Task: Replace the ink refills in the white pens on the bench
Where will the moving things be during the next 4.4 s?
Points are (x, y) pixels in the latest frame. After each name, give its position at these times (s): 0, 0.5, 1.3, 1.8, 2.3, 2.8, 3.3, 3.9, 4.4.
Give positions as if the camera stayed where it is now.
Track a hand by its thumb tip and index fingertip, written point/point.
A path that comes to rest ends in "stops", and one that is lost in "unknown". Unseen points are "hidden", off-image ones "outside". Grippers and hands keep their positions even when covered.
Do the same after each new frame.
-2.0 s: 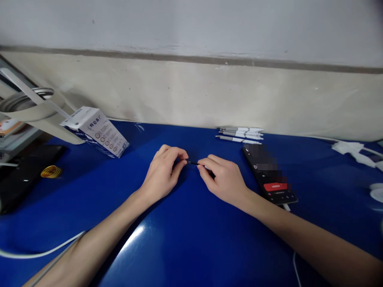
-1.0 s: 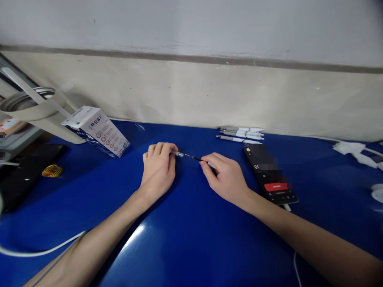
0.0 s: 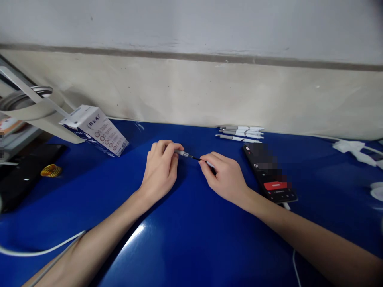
grey pen grip section: (183, 153) (188, 156) (192, 164) (193, 164) (187, 163) (189, 162) (191, 162) (191, 162) (202, 152)
left hand: (175, 154)/(183, 150) (181, 158)/(190, 153) (190, 164)/(193, 165) (191, 165)/(196, 164) (190, 162)/(191, 158) (190, 162)/(189, 160) (188, 160)/(188, 161) (189, 160)/(188, 161) (193, 164)/(187, 149)
right hand: (204, 162)/(199, 163) (205, 164)/(198, 157) (202, 165)/(199, 168) (202, 166)/(198, 167) (201, 167)/(198, 167) (202, 165)/(199, 166) (202, 165)/(199, 166) (202, 165)/(199, 166) (207, 160)/(205, 157)

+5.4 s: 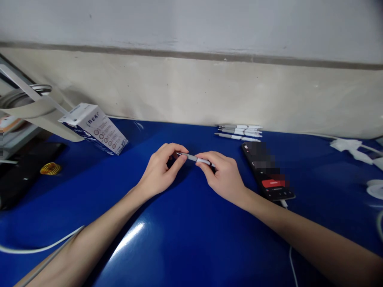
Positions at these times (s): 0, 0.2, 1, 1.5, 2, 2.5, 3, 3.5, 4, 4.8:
white pen with grey grip: (202, 161) (201, 162) (198, 157) (224, 165) (225, 171) (224, 167) (210, 158) (195, 152) (192, 150) (181, 130)
grey pen grip section: (190, 157) (189, 159) (184, 153) (226, 183) (229, 187) (227, 186) (202, 169) (181, 150) (182, 146) (169, 132)
white pen with grey grip: (238, 137) (238, 137) (238, 137) (238, 137) (238, 137) (238, 137) (238, 137) (238, 137) (238, 137) (224, 137)
left hand: (186, 156)/(187, 153) (185, 154)/(184, 161) (179, 148)/(178, 158) (188, 156)/(187, 167) (190, 158)/(187, 167) (212, 189)/(204, 186) (204, 174)/(198, 184) (180, 152)/(180, 150) (175, 149)/(178, 140) (184, 156)/(182, 141)
right hand: (200, 162)/(195, 160) (199, 163)/(193, 162) (201, 157)/(202, 158) (222, 136)/(213, 140) (218, 139)/(215, 140) (222, 134)/(222, 154) (221, 137)/(215, 146) (204, 154)/(201, 153) (197, 155)/(199, 155) (226, 135)/(227, 136)

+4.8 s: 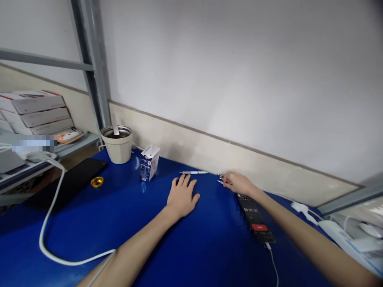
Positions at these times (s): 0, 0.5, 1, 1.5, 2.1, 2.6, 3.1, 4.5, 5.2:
white pen with grey grip: (225, 184) (216, 184) (221, 211) (219, 185) (218, 187) (216, 188) (217, 189) (215, 196) (215, 195)
left hand: (199, 193)/(197, 181) (198, 193)/(196, 183) (203, 193)/(207, 185) (200, 190)/(198, 194) (201, 193)/(198, 197) (201, 192)/(198, 195) (199, 188)/(200, 189) stops
right hand: (225, 183)/(225, 185) (219, 177)/(214, 178) (207, 193)/(207, 196) (229, 184)/(216, 183) (231, 181)/(217, 187) (229, 181)/(215, 188) (219, 189)/(215, 190) (210, 196)/(207, 198) (209, 196)/(206, 198)

